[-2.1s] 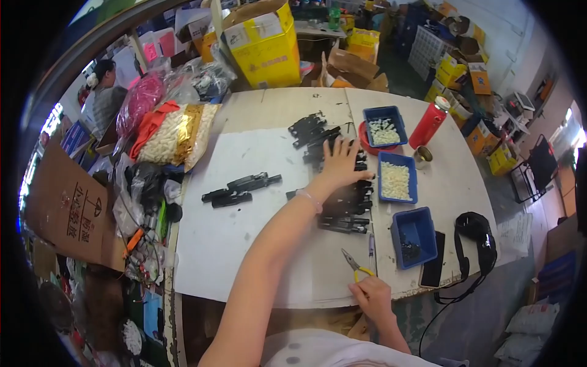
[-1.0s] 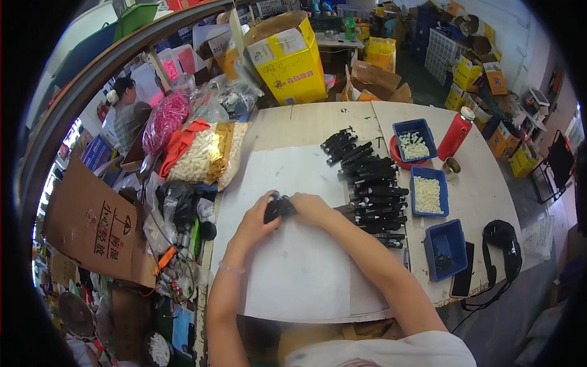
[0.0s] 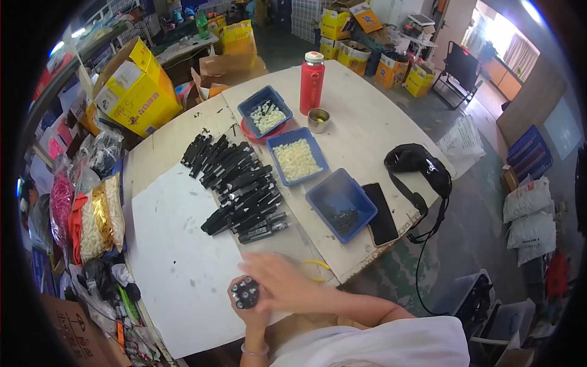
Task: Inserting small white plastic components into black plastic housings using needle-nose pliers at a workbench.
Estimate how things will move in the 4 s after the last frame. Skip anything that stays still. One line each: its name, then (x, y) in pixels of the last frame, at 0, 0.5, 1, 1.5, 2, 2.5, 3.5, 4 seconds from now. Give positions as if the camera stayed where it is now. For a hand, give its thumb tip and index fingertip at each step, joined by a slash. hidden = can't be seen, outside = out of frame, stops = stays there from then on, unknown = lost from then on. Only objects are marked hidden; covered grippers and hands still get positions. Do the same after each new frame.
bunch of black plastic housings: (245, 293) (289, 286) (291, 285) (292, 283) stops
left hand: (263, 286)/(239, 277) (306, 281)/(285, 272) (308, 281)/(287, 272) (310, 278)/(292, 267) (310, 278)/(292, 267) (312, 278)/(293, 269) (313, 282)/(294, 269) (313, 283)/(294, 269)
right hand: (255, 309)/(242, 263) (346, 210)/(348, 207) (345, 210)/(344, 204) (321, 245)/(320, 239) (310, 267)/(298, 262) (318, 266)/(308, 265) (310, 276)/(305, 270) (310, 276)/(305, 269)

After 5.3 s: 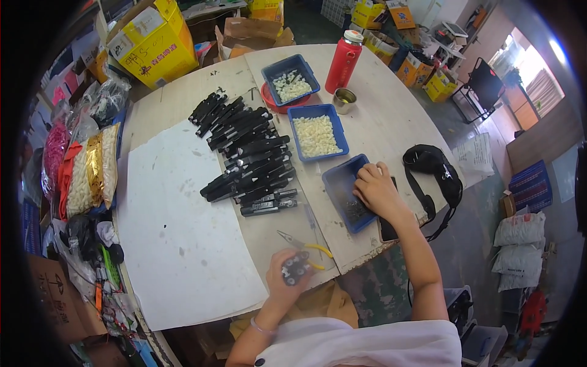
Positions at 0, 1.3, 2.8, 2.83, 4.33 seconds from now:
left hand: (307, 266)/(292, 253) (312, 267)/(296, 250) (311, 267)/(297, 251) (311, 266)/(297, 251) (320, 272)/(298, 248)
right hand: (356, 193)/(359, 189) (303, 260)/(294, 255) (364, 195)/(365, 194) (364, 195)/(365, 194) (317, 271)/(307, 260)

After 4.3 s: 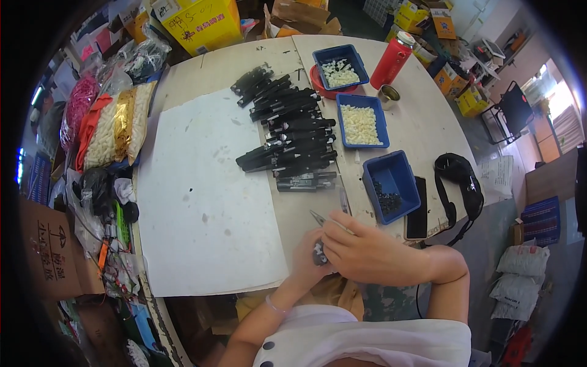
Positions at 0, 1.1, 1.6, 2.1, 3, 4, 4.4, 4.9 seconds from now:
right hand: (348, 254)/(340, 242) (342, 256)/(339, 248) (390, 191)/(393, 190) (386, 196)/(389, 193) (339, 260)/(332, 252) (350, 262)/(335, 263) (358, 241)/(344, 240) (354, 137)/(360, 135)

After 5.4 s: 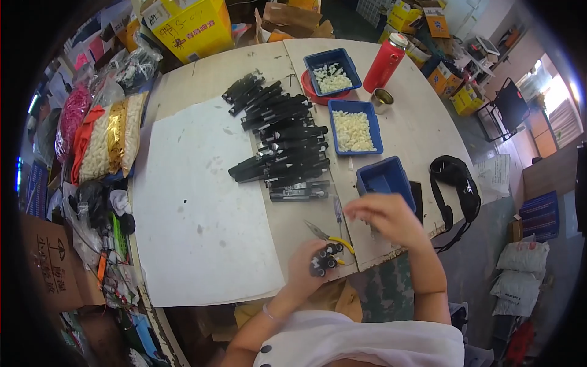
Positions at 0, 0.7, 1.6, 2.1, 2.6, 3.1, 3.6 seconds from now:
right hand: (356, 214)/(350, 208) (343, 253)/(348, 247) (361, 145)/(369, 141) (352, 194)/(346, 173) (344, 267)/(339, 258) (350, 272)/(346, 265) (499, 328)/(470, 342)

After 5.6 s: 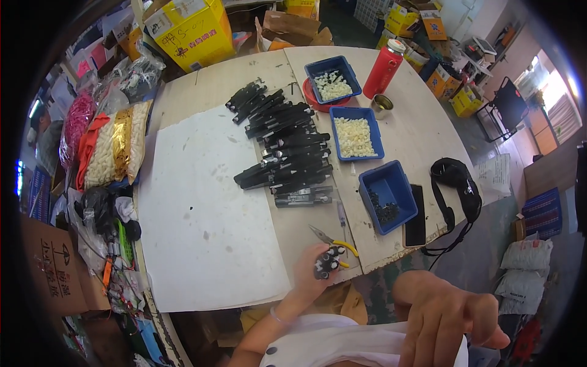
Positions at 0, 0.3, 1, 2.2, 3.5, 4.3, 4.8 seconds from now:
left hand: (336, 260)/(325, 246) (336, 260)/(325, 246) (339, 263)/(329, 246) (339, 267)/(331, 246) (343, 272)/(331, 250) (340, 263)/(330, 246) (337, 263)/(329, 245)
right hand: (506, 341)/(483, 352) (364, 124)/(360, 128) (354, 185)/(358, 186) (347, 259)/(334, 252) (343, 272)/(341, 263) (342, 255)/(343, 247) (356, 135)/(359, 134)

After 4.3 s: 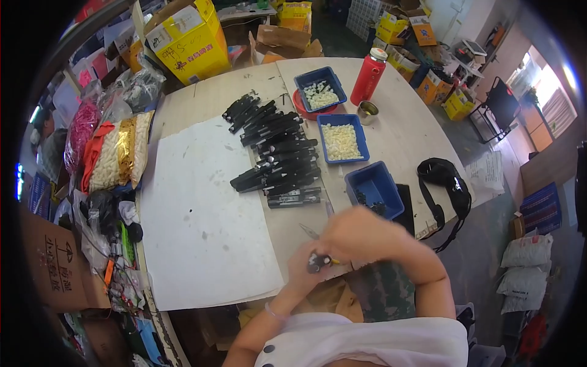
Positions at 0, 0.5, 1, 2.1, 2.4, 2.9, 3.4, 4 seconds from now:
bunch of black plastic housings: (318, 261) (323, 256) (322, 261) (322, 261) (320, 233) (316, 180) (311, 157) (310, 172)
left hand: (334, 261)/(323, 244) (331, 261)/(322, 244) (335, 266)/(323, 244) (334, 265)/(326, 246) (330, 262)/(323, 245) (311, 191)/(319, 160) (308, 167)/(310, 140) (285, 232)/(278, 219)
right hand: (334, 251)/(335, 244) (348, 140)/(351, 139) (335, 256)/(332, 249) (334, 272)/(331, 266) (328, 273)/(321, 261) (329, 263)/(334, 262) (324, 253)/(328, 244) (310, 247)/(307, 245)

